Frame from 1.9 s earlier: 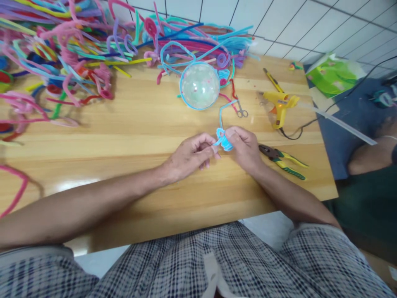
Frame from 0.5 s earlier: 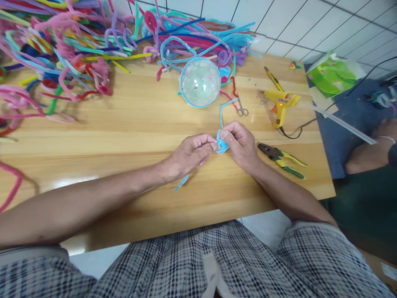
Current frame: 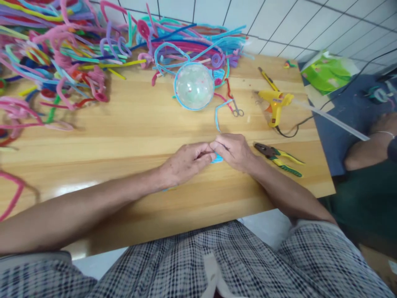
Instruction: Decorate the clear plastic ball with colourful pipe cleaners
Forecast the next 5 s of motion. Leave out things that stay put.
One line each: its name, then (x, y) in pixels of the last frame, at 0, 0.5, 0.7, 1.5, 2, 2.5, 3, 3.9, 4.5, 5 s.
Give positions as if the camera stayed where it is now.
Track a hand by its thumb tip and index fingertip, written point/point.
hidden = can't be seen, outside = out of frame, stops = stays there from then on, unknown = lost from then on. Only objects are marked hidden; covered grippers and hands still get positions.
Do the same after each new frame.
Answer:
looped light blue pipe cleaner: (217, 158) (220, 151) (220, 153) (220, 155) (234, 151) (227, 145) (226, 146) (218, 148) (215, 146) (217, 148)
short light blue pipe cleaner: (166, 190) (170, 191) (173, 189) (184, 165) (179, 154) (210, 139) (158, 110) (163, 89) stops
left hand: (214, 155)/(210, 164) (216, 153)/(210, 160) (218, 157)/(213, 165) (214, 127)/(191, 159) (199, 108)/(180, 143) (211, 135)/(204, 150) (143, 52)/(158, 93) (226, 152)/(213, 149) (224, 142)/(213, 143) (227, 149)/(215, 147)
right hand: (208, 146)/(221, 152) (212, 145)/(214, 154) (210, 149)/(216, 159) (215, 142)/(217, 162) (229, 131)/(234, 154) (227, 130)/(229, 151) (227, 132)/(229, 150) (224, 133)/(223, 143) (220, 141)/(216, 139) (221, 145)/(218, 146)

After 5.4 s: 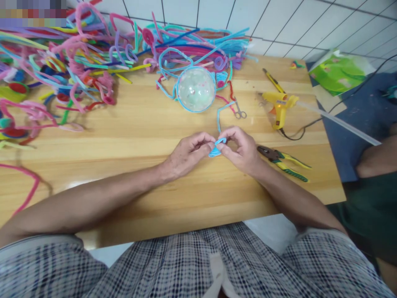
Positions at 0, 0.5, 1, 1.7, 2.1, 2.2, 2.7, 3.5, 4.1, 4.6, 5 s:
looped light blue pipe cleaner: (217, 148) (218, 150) (223, 156) (217, 144) (218, 145) (217, 145) (219, 145) stops
left hand: (220, 146)/(215, 148) (217, 155)/(219, 149) (226, 156)/(217, 154) (212, 143)/(213, 142) (214, 143)/(210, 142) (216, 142)/(207, 138) (224, 146)/(215, 146) (225, 144)/(214, 149) (217, 142)/(212, 143) (225, 151)/(211, 151) (221, 146)/(211, 147)

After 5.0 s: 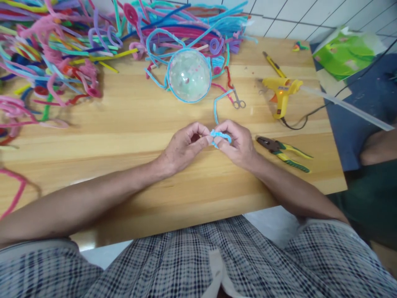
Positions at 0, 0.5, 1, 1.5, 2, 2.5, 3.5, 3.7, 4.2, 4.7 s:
looped light blue pipe cleaner: (219, 137) (213, 143) (218, 138) (218, 142) (215, 141) (215, 140) (216, 159) (214, 154) (203, 132) (202, 124)
long light blue pipe cleaner: hidden hidden (208, 117) (211, 125) (232, 118) (241, 128) (225, 131) (226, 121) (242, 118) (240, 123)
left hand: (218, 138)/(207, 141) (203, 136)/(200, 138) (202, 117)/(190, 119) (211, 126)/(201, 126) (215, 136)/(203, 134) (223, 140)/(202, 138) (214, 160)/(210, 168) (218, 158)/(208, 166) (218, 128)/(207, 141) (223, 130)/(206, 137)
right hand: (212, 137)/(216, 139) (209, 148)/(214, 153) (216, 137)/(221, 142) (206, 138)/(213, 142) (218, 125)/(211, 133) (221, 130)/(216, 132) (205, 136)/(218, 146) (210, 140)/(208, 145) (222, 124)/(216, 129) (220, 130)/(221, 137)

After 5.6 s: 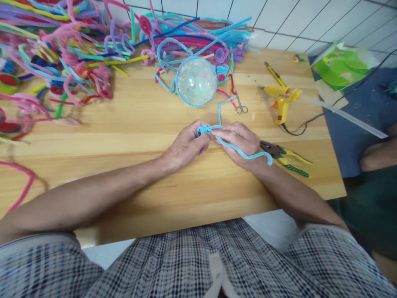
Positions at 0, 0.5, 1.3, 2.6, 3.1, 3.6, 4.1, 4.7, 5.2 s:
looped light blue pipe cleaner: (205, 130) (222, 157) (199, 116) (221, 151) (218, 148) (216, 134) (203, 122) (217, 140) (218, 158)
long light blue pipe cleaner: (242, 154) (246, 112) (230, 120) (256, 116) (242, 82) (275, 102) (295, 180) (293, 97) (270, 87)
left hand: (213, 135)/(209, 136) (221, 160)/(213, 166) (212, 108)/(201, 125) (225, 154)/(212, 163) (222, 155)/(212, 160) (226, 135)/(215, 145) (216, 112)/(203, 129) (226, 149)/(215, 144) (234, 161)/(217, 166)
right hand: (217, 141)/(209, 141) (222, 125)/(227, 135) (220, 131)/(224, 140) (252, 107)/(242, 121) (222, 141)/(220, 137) (233, 123)/(228, 129) (210, 155)/(210, 154) (244, 114)/(235, 128) (234, 117)/(226, 131)

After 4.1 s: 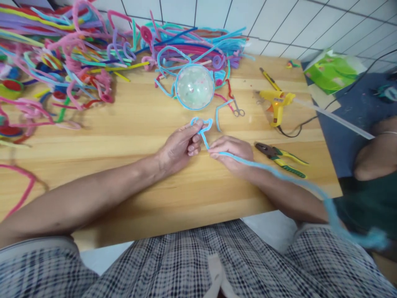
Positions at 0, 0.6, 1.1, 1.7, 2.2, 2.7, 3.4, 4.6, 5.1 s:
looped light blue pipe cleaner: (202, 125) (215, 142) (216, 160) (216, 164) (215, 153) (210, 142) (215, 139) (220, 141) (218, 141)
long light blue pipe cleaner: (288, 179) (284, 101) (262, 92) (279, 91) (248, 95) (239, 99) stops
left hand: (213, 115)/(201, 131) (224, 150)/(213, 146) (232, 162)/(215, 168) (227, 167)/(215, 174) (218, 155)/(215, 159) (216, 137)/(209, 141) (219, 137)/(209, 139) (220, 140)/(211, 142) (223, 145)/(213, 145)
right hand: (208, 156)/(208, 156) (240, 117)/(233, 130) (231, 120)/(224, 133) (243, 107)/(235, 123) (240, 102)/(247, 98) (211, 142)/(211, 140) (218, 136)/(221, 134) (219, 140)/(215, 140) (216, 137)/(216, 135)

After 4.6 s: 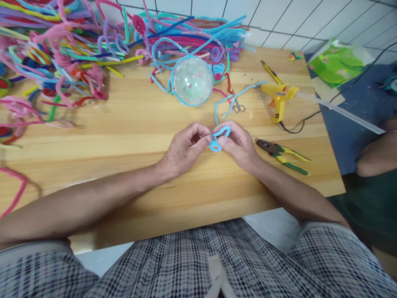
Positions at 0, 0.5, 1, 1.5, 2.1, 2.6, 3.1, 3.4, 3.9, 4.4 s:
looped light blue pipe cleaner: (219, 138) (217, 139) (213, 142) (213, 144) (212, 143) (212, 142) (216, 142) (216, 141) (220, 139) (213, 136)
left hand: (219, 137)/(210, 140) (223, 142)/(212, 143) (220, 143)/(209, 144) (212, 145)/(207, 148) (214, 142)/(208, 146) (209, 144)/(207, 147) (217, 137)/(210, 140) (221, 137)/(203, 137) (219, 142)/(214, 134) (213, 135)/(207, 137)
right hand: (218, 138)/(215, 138) (215, 134)/(216, 132) (216, 139)/(217, 144) (214, 141)/(219, 149) (214, 140)/(219, 148) (216, 146)/(218, 156) (225, 133)/(219, 147) (207, 141)/(217, 142) (210, 136)/(216, 142) (213, 143)/(219, 143)

